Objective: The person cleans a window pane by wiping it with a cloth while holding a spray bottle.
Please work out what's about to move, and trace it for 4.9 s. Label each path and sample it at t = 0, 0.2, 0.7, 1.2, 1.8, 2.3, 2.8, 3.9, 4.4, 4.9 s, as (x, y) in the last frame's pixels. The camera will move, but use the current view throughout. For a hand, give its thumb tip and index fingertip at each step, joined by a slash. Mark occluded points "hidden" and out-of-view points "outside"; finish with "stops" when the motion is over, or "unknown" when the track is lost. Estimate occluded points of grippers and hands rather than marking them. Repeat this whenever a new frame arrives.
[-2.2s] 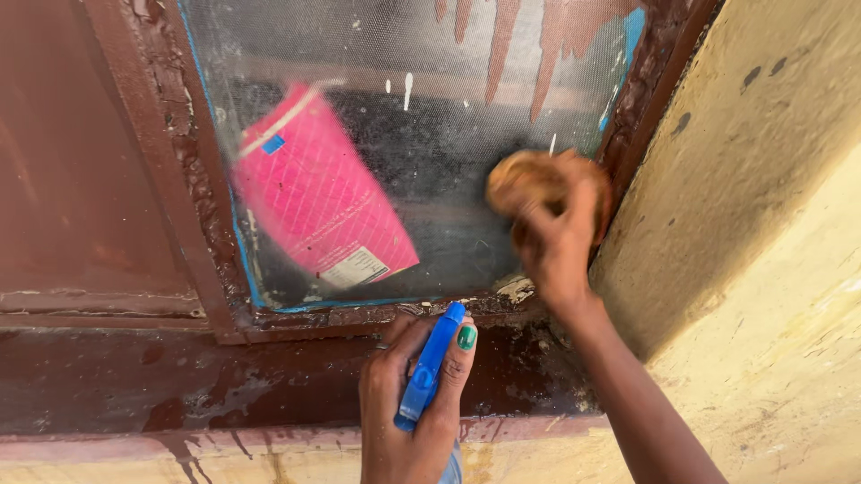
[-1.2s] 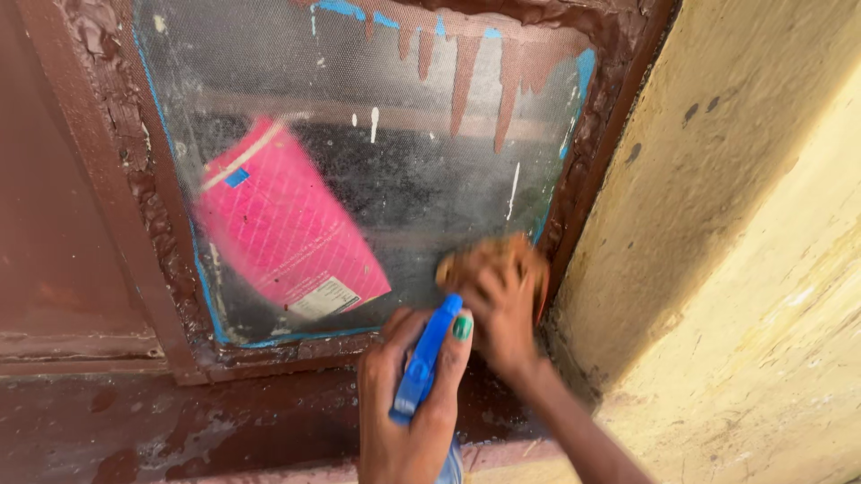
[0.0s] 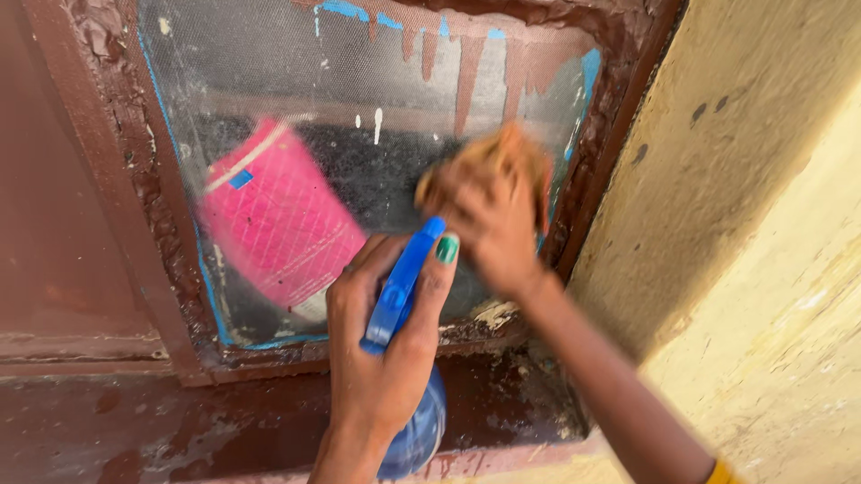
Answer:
blue spray bottle: (404, 336) (400, 333) (382, 348) (385, 371) (324, 363) (240, 390) (193, 410) (165, 478) outside outside
orange-brown cloth: (487, 175) (553, 56) (523, 138) (446, 209) (398, 163) (341, 192) (296, 201) (201, 121) (210, 66) (269, 99)
left hand: (449, 244)/(440, 258) (449, 247)/(444, 254) (432, 256)/(425, 259) (440, 263)/(436, 249) (357, 245)/(360, 265) (261, 270)/(268, 279) (212, 293)/(218, 305) (181, 357)/(185, 354) (180, 363)/(181, 362) (177, 370)/(176, 363)
right hand: (448, 193)/(425, 178) (520, 102)/(495, 56) (500, 168)/(469, 131) (434, 197)/(394, 162) (353, 194)/(324, 159) (280, 225)/(256, 192) (239, 240)/(210, 210) (158, 149)/(85, 88) (160, 112)/(97, 56) (209, 142)/(171, 111)

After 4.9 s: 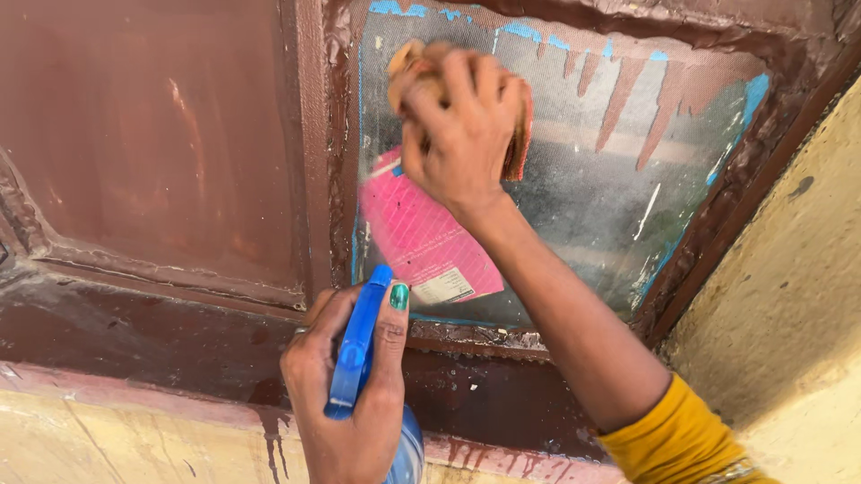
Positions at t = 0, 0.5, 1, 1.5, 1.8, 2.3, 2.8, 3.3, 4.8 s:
blue spray bottle: (371, 379) (392, 378) (428, 376) (460, 370) (474, 373) (513, 379) (525, 374) (547, 374) (508, 365)
orange-brown cloth: (461, 105) (470, 159) (498, 216) (512, 236) (603, 145) (644, 156) (632, 219) (625, 276) (627, 211)
left hand: (395, 297)/(388, 294) (422, 300)/(413, 294) (458, 305)/(450, 292) (495, 306)/(488, 295) (512, 312)/(503, 301) (557, 324)/(548, 310) (564, 323)/(557, 314) (589, 329)/(581, 318) (543, 314)/(538, 306)
right hand: (408, 136)/(393, 109) (430, 189)/(417, 162) (464, 242)/(440, 225) (482, 266)/(461, 241) (556, 164)/(530, 154) (594, 183)/(583, 172) (579, 236)/(567, 224) (589, 286)/(577, 268) (592, 218)/(588, 204)

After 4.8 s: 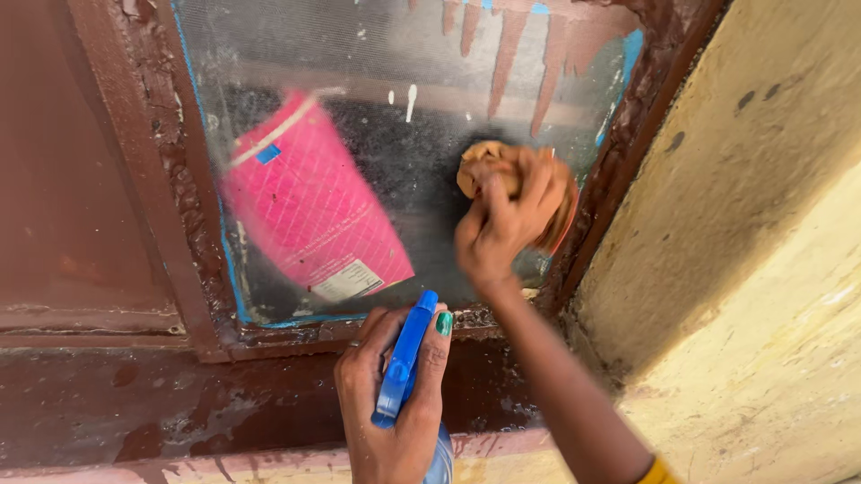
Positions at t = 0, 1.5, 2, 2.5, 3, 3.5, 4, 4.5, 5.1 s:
blue spray bottle: (410, 386) (229, 431) (219, 425) (251, 427) (282, 424) (332, 422) (356, 416) (394, 406) (440, 405)
orange-brown cloth: (518, 188) (313, 270) (295, 296) (314, 262) (392, 202) (454, 170) (485, 202) (485, 260) (532, 265)
left hand: (442, 320)/(437, 309) (249, 345)/(248, 339) (236, 344)/(233, 336) (271, 346)/(267, 335) (309, 351)/(302, 340) (359, 350)/(354, 336) (390, 352)/(384, 333) (423, 350)/(414, 332) (475, 342)/(468, 331)
right hand: (486, 199)/(480, 184) (275, 318)/(247, 299) (245, 340)/(229, 314) (285, 290)/(261, 269) (344, 241)/(335, 219) (407, 212)/(395, 189) (443, 246)/(422, 232) (469, 286)/(443, 277) (510, 290)/(487, 268)

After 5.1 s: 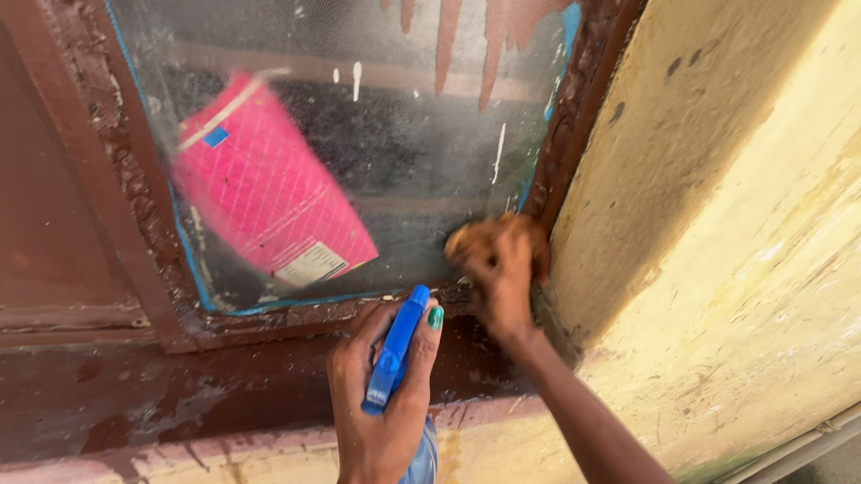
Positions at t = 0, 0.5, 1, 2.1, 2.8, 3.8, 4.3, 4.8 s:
blue spray bottle: (401, 383) (392, 382) (397, 378) (399, 370) (353, 361) (291, 406) (208, 409) (140, 386)
orange-brown cloth: (498, 246) (492, 262) (444, 257) (492, 196) (409, 224) (337, 143) (301, 169) (292, 261)
left hand: (433, 321)/(427, 310) (424, 321)/(418, 308) (431, 312)/(425, 306) (432, 305)/(424, 297) (377, 292)/(372, 289) (309, 332)/(307, 331) (225, 320)/(222, 308) (160, 282)/(154, 270)
right hand: (478, 272)/(454, 252) (471, 271)/(453, 264) (418, 277)/(413, 251) (464, 200)/(472, 186) (372, 243)/(370, 230) (291, 191)/(267, 164) (266, 214)/(238, 193) (251, 299)/(212, 277)

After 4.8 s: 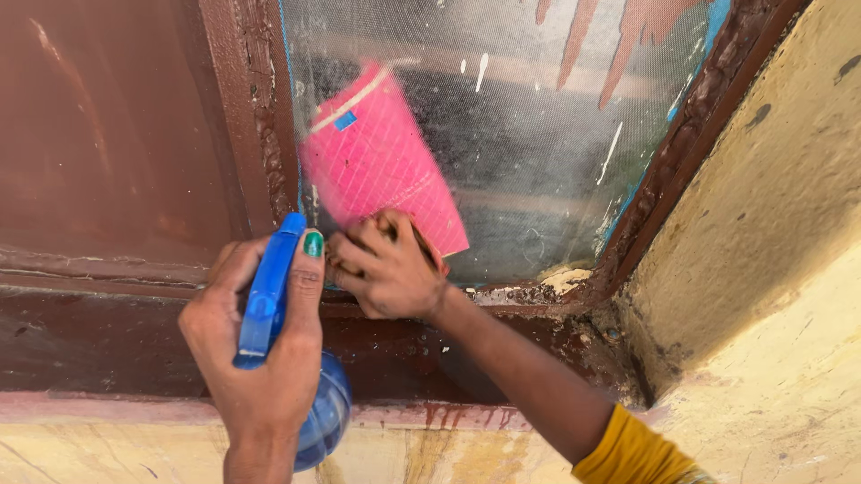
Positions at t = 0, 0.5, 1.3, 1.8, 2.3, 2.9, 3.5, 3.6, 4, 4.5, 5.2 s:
blue spray bottle: (289, 339) (310, 341) (339, 352) (369, 352) (407, 361) (441, 384) (465, 406) (470, 403) (484, 407) (509, 416) (510, 396)
orange-brown cloth: (393, 245) (378, 239) (367, 224) (434, 249) (463, 230) (511, 227) (553, 217) (543, 261) (623, 183) (632, 187) (651, 129)
left hand: (311, 250)/(304, 239) (329, 252)/(317, 241) (364, 273)/(355, 262) (399, 272)/(392, 265) (440, 283)/(433, 269) (471, 310)/(465, 293) (503, 328)/(494, 312) (506, 329)/(497, 313) (521, 339)/(512, 333) (548, 349)/(538, 336) (552, 320)/(541, 307)
right hand: (353, 276)/(325, 252) (329, 270)/(317, 235) (331, 252)/(326, 230) (385, 294)/(364, 258) (426, 255)/(417, 236) (482, 252)/(467, 227) (532, 252)/(514, 233) (517, 292)/(494, 282) (597, 200)/(581, 178) (615, 222)/(594, 189) (620, 153)/(611, 134)

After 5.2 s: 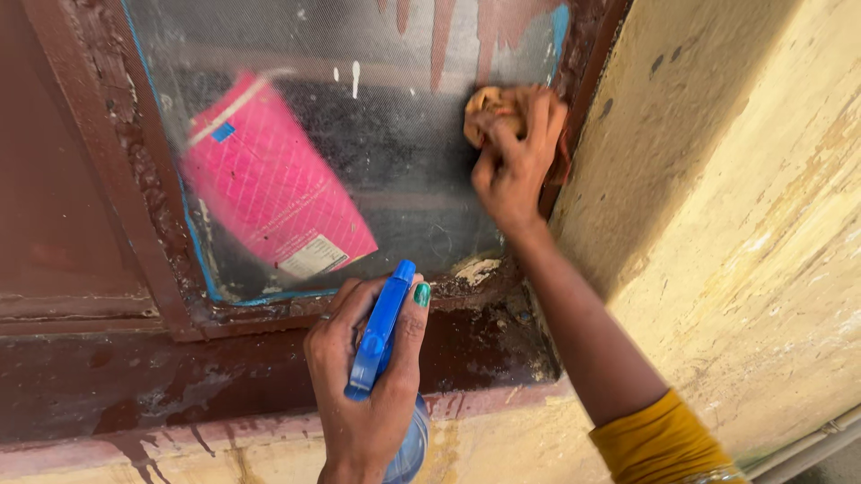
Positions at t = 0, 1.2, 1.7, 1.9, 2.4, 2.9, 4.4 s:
blue spray bottle: (387, 368) (388, 325) (374, 321) (369, 317) (323, 334) (293, 355) (180, 398)
orange-brown cloth: (514, 124) (496, 140) (433, 215) (442, 101) (395, 187) (365, 239) (270, 166)
left hand: (418, 294)/(414, 285) (420, 252)/(415, 247) (405, 247)/(400, 238) (399, 248)/(394, 238) (348, 256)/(343, 246) (312, 274)/(308, 260) (192, 304)/(191, 292)
right hand: (494, 147)/(482, 130) (475, 156)/(469, 140) (385, 221)/(393, 206) (403, 131)/(394, 112) (357, 216)/(346, 194) (317, 272)/(307, 242) (228, 216)/(196, 186)

